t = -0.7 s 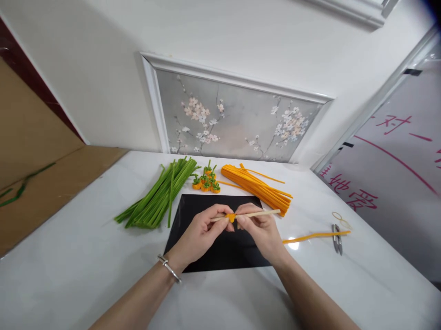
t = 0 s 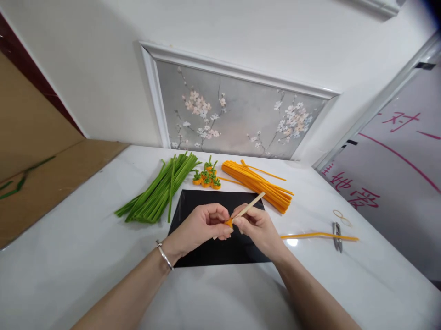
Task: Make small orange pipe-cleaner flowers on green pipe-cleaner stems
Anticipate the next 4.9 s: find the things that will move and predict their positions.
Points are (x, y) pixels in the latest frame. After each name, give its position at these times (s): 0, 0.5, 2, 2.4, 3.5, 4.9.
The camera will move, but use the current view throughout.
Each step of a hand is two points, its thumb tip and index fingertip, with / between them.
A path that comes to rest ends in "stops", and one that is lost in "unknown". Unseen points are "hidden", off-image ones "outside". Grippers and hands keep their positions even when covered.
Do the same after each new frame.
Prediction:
thin wooden stick: (240, 214) (233, 212) (234, 215) (237, 221) (235, 205) (232, 207)
orange pipe cleaner: (229, 223) (231, 227) (230, 231) (232, 220) (230, 212) (231, 218)
left hand: (235, 230)/(229, 224) (224, 220)/(229, 217) (220, 215)/(231, 214) (222, 219)/(232, 217) (227, 215)/(232, 212) (223, 213)/(229, 213)
right hand: (235, 218)/(234, 221) (235, 230)/(237, 239) (234, 239)/(241, 244) (236, 212)/(240, 214) (234, 203)/(233, 211) (238, 220)/(237, 223)

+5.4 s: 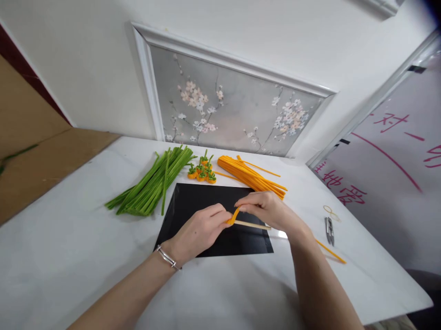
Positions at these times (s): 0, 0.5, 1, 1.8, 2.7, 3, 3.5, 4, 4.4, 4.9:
thin wooden stick: (240, 223) (235, 210) (230, 210) (240, 224) (231, 204) (231, 207) (219, 197) (234, 218) (240, 228) (233, 209)
orange pipe cleaner: (236, 214) (231, 214) (226, 219) (234, 212) (226, 213) (236, 227) (219, 212) (229, 217) (237, 216) (226, 211)
left hand: (229, 221)/(233, 226) (222, 213)/(233, 208) (218, 211)/(230, 202) (234, 225)/(232, 226) (221, 209)/(229, 207) (224, 214)/(229, 216) (211, 202)/(218, 201) (219, 216)/(225, 218) (229, 226)/(235, 230) (223, 211)/(234, 208)
right hand: (239, 208)/(234, 208) (234, 220)/(237, 231) (232, 224)/(238, 237) (241, 201)/(237, 202) (229, 217)/(230, 217) (233, 198)/(233, 207) (227, 220)/(226, 225) (234, 208)/(231, 211) (237, 201)/(237, 203) (237, 214)/(233, 217)

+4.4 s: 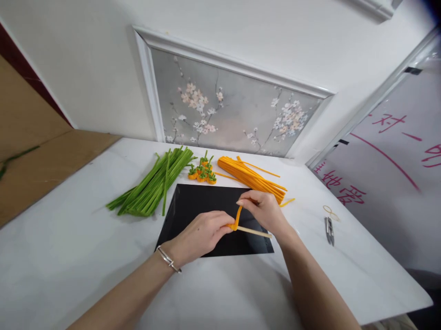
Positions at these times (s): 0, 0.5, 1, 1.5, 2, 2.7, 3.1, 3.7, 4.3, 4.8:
thin wooden stick: (241, 228) (234, 209) (230, 206) (218, 195) (236, 217) (243, 220) (226, 204) (229, 214) (239, 222) (233, 211)
orange pipe cleaner: (238, 216) (227, 211) (232, 220) (221, 213) (232, 211) (235, 217) (224, 217) (227, 218) (237, 213) (229, 218)
left hand: (230, 226)/(236, 230) (224, 211)/(235, 208) (225, 208)/(229, 209) (213, 201)/(217, 197) (224, 217)/(230, 216) (230, 219)/(237, 207) (217, 206)/(224, 202) (220, 214)/(227, 214) (227, 222)/(234, 217) (223, 212)/(232, 206)
right hand: (238, 201)/(237, 203) (237, 214)/(233, 217) (240, 205)/(237, 205) (231, 223)/(236, 236) (239, 206)/(234, 205) (238, 215)/(239, 225) (230, 229)/(240, 241) (235, 215)/(229, 215) (243, 203)/(241, 209) (232, 225)/(242, 234)

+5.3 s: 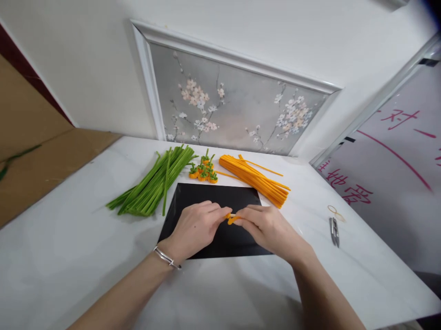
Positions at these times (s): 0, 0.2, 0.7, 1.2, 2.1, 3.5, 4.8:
thin wooden stick: (232, 215) (239, 220) (240, 223) (237, 209) (232, 206) (230, 205) (240, 218)
left hand: (223, 216)/(232, 212) (225, 220)/(231, 221) (233, 222)/(234, 221) (225, 214)/(233, 204) (224, 209)/(228, 205) (221, 212)/(227, 210) (230, 220)/(231, 211)
right hand: (238, 220)/(235, 224) (241, 214)/(237, 217) (239, 211)/(241, 220) (234, 219)/(247, 232) (239, 223)/(237, 228) (238, 230)/(246, 238) (239, 217)/(242, 225)

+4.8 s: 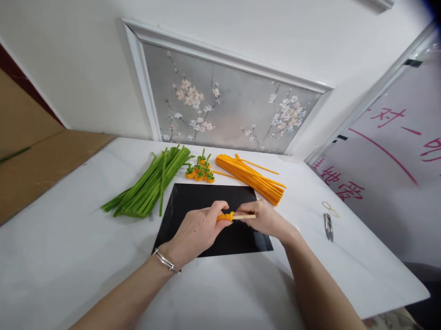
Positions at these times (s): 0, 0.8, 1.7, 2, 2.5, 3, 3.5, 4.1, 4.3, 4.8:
thin wooden stick: (236, 217) (230, 211) (243, 220) (243, 223) (242, 222) (241, 223) stops
orange pipe cleaner: (228, 217) (227, 218) (235, 220) (235, 224) stops
left hand: (227, 219)/(227, 210) (222, 214)/(221, 210) (235, 224)/(241, 216) (231, 225)/(243, 231) (232, 223)/(242, 224) (233, 224)/(241, 224) (234, 224)/(240, 228) (236, 225)/(241, 229) (236, 229)/(240, 229) (233, 232)/(240, 231)
right hand: (236, 216)/(239, 224) (231, 232)/(245, 243) (246, 219)/(248, 230) (246, 222)/(245, 230) (245, 221)/(244, 227) (245, 222)/(242, 227) (244, 223)/(243, 228) (244, 222)/(243, 230) stops

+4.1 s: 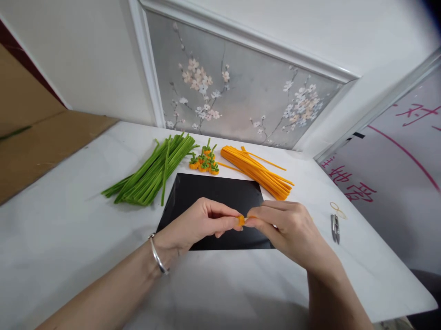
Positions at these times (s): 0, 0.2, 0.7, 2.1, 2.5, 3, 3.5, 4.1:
thin wooden stick: (246, 219) (245, 220) (245, 221) (243, 221) (240, 219) (232, 214) (246, 224) (233, 199)
orange pipe cleaner: (240, 221) (239, 221) (239, 222) (237, 221) (229, 220) (229, 217) (240, 216) (231, 210)
left hand: (241, 221)/(247, 225) (241, 226)/(245, 225) (238, 228)/(246, 228) (237, 223)/(245, 213) (239, 239)/(241, 209) (226, 216)/(219, 225) (239, 225)/(234, 229) (224, 204)/(229, 199)
right hand: (251, 218)/(248, 226) (250, 218)/(249, 228) (249, 221)/(248, 229) (246, 222)/(245, 229) (242, 218)/(246, 226) (245, 222)/(242, 229) (243, 208)/(238, 212) (239, 229)/(238, 230)

